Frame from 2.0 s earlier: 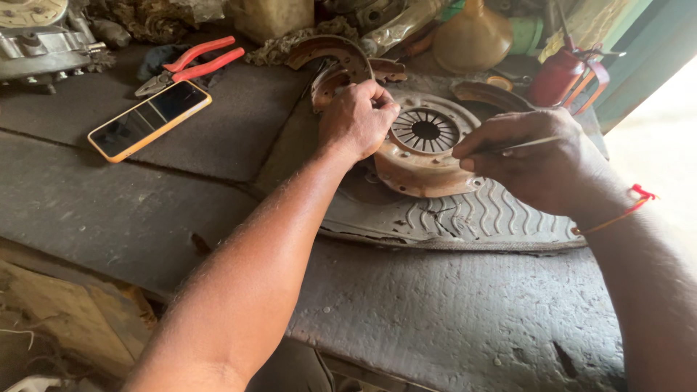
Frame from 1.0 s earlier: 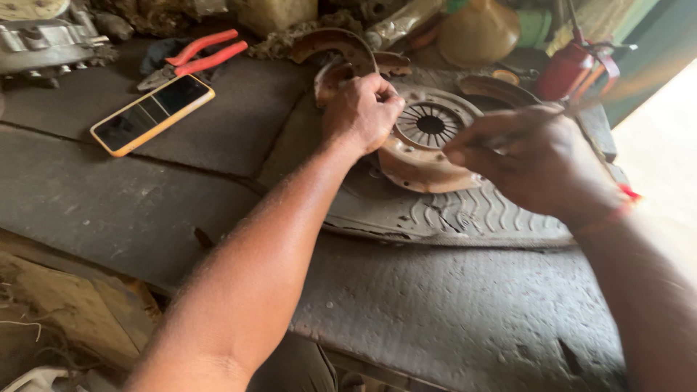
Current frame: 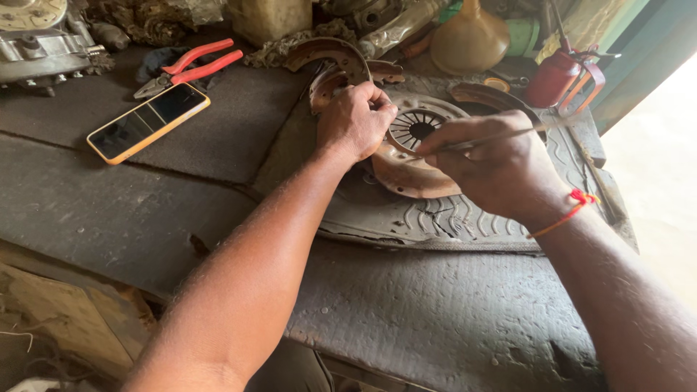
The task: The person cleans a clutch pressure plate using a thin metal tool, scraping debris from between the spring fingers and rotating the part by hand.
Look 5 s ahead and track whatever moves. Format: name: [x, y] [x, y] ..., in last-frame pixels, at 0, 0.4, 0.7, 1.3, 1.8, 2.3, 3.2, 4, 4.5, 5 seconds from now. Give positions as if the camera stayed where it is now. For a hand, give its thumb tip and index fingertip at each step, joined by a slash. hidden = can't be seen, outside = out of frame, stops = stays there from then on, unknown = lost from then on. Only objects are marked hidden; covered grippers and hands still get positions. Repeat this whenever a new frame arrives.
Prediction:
round rusty clutch pressure plate: [423, 140] [421, 139] [425, 141] [425, 140] [426, 139] [423, 137] [422, 140] [426, 141] [441, 153] [444, 153]
long thin metal saw blade: [534, 130] [546, 105] [562, 102] [568, 92] [574, 94] [575, 95] [539, 76] [543, 81] [553, 63] [561, 62]
left hand: [393, 108]/[384, 108] [393, 108]/[384, 110] [394, 107]/[384, 107] [393, 107]/[384, 108] [395, 106]/[386, 107] [394, 106]/[386, 107] [394, 105]/[385, 106] [400, 112]/[380, 95] [397, 104]/[361, 131] [430, 132]/[404, 101]
right hand: [436, 157]/[427, 152] [442, 157]/[435, 149] [457, 146]/[452, 137] [464, 154]/[460, 146] [474, 149]/[470, 140] [459, 138]/[454, 131] [435, 150]/[427, 141] [510, 159]/[506, 157] [519, 127]/[518, 122] [503, 109]/[498, 99]

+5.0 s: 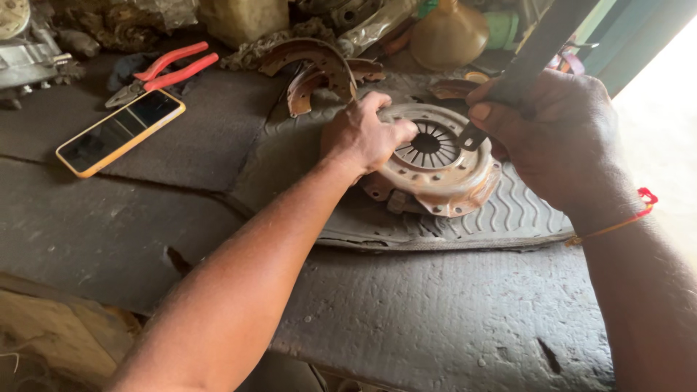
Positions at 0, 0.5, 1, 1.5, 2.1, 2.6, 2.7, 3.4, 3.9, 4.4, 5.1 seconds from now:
round rusty clutch pressure plate: [427, 154] [417, 144] stops
long thin metal saw blade: [534, 60] [551, 80] [536, 142] [538, 138] [560, 102] [554, 99] [542, 85] [539, 96] [512, 68] [529, 87] [525, 123]
left hand: [412, 133]/[385, 102] [389, 118]/[381, 101] [399, 123]/[383, 99] stops
right hand: [479, 108]/[475, 98] [445, 155]/[441, 144] [437, 172]/[438, 166] [436, 182]/[440, 170] [442, 156]/[443, 147] [451, 154]/[452, 144] [443, 157]/[443, 147] [443, 161]/[440, 158] [444, 157]/[443, 149] [417, 152]/[411, 144] [437, 166]/[433, 159]

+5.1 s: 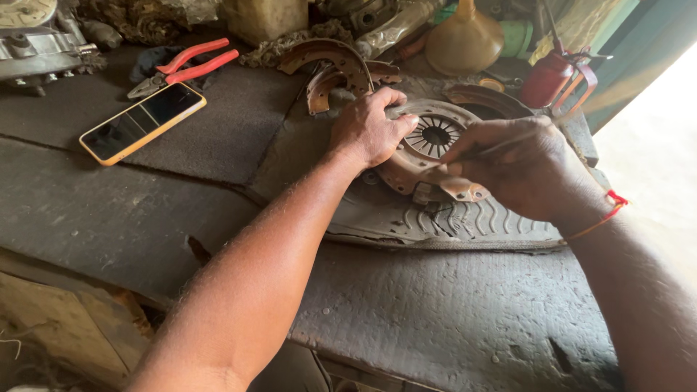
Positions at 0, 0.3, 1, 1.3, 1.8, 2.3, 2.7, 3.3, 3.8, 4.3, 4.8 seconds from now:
long thin metal saw blade: [544, 128] [542, 112] [536, 104] [532, 95] [529, 86] [526, 74] [568, 110] [571, 89] [594, 108] [592, 101] [587, 99]
left hand: [414, 121]/[399, 100] [416, 121]/[401, 99] [396, 111]/[397, 101] stops
right hand: [454, 168]/[451, 160] [444, 169]/[439, 158] [425, 161]/[424, 145] [418, 155]/[418, 138] [414, 150]/[414, 132] [423, 150]/[419, 134] [440, 169]/[434, 156] [460, 157]/[452, 145] [494, 152]/[489, 142] [493, 150]/[490, 139] [484, 162]/[478, 157]

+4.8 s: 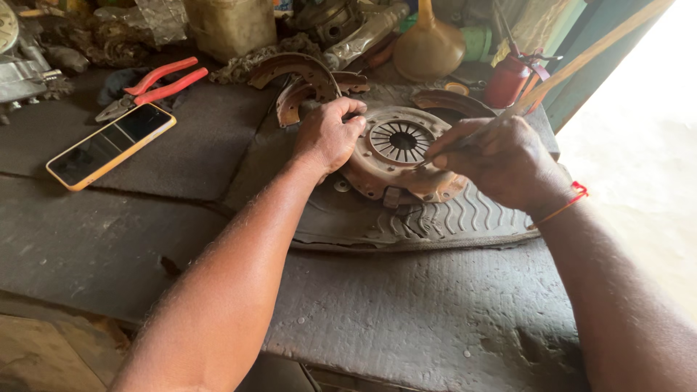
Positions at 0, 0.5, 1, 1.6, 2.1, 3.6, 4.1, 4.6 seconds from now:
long thin metal saw blade: [534, 96] [523, 90] [506, 92] [475, 80] [484, 81] [473, 86] [491, 86] [456, 83]
right hand: [446, 162]/[440, 156] [436, 157]/[435, 147] [440, 162]/[431, 149] [418, 150]/[416, 141] [430, 151]/[429, 146] [421, 146]/[423, 144] [445, 148]/[443, 143] [421, 154]/[425, 152]

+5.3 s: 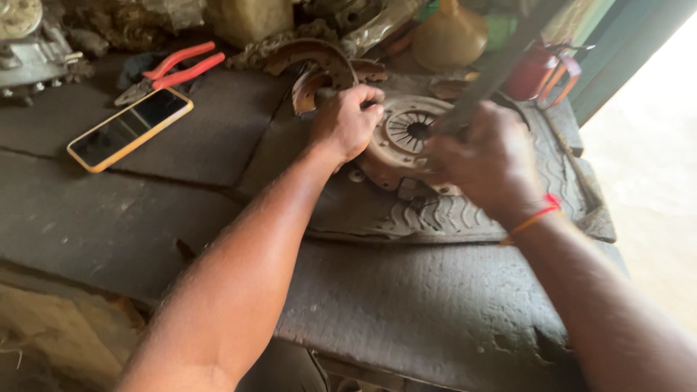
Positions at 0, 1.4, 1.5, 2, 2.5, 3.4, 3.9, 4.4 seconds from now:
long thin metal saw blade: [492, 76] [553, 63] [551, 66] [546, 96] [539, 97] [557, 143] [539, 139] [541, 125]
right hand: [437, 140]/[434, 136] [494, 103]/[490, 96] [493, 106]/[493, 94] [463, 125]/[465, 132] [454, 139]/[454, 130] [441, 182]/[438, 170] [413, 180]/[413, 169] [410, 164]/[410, 153]

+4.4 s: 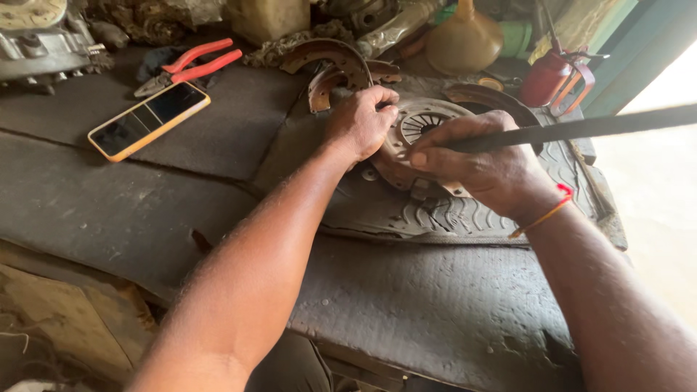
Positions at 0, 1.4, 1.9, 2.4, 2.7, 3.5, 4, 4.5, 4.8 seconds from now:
long thin metal saw blade: [555, 132] [592, 122] [595, 126] [593, 118] [586, 117] [576, 91] [578, 91] [626, 83] [586, 79]
right hand: [422, 167]/[423, 156] [467, 164]/[461, 156] [473, 169]/[467, 158] [466, 161]/[464, 152] [464, 162]/[460, 153] [489, 117]/[479, 129] [505, 105]/[500, 115] [573, 71]/[554, 71] [532, 81]/[514, 105]

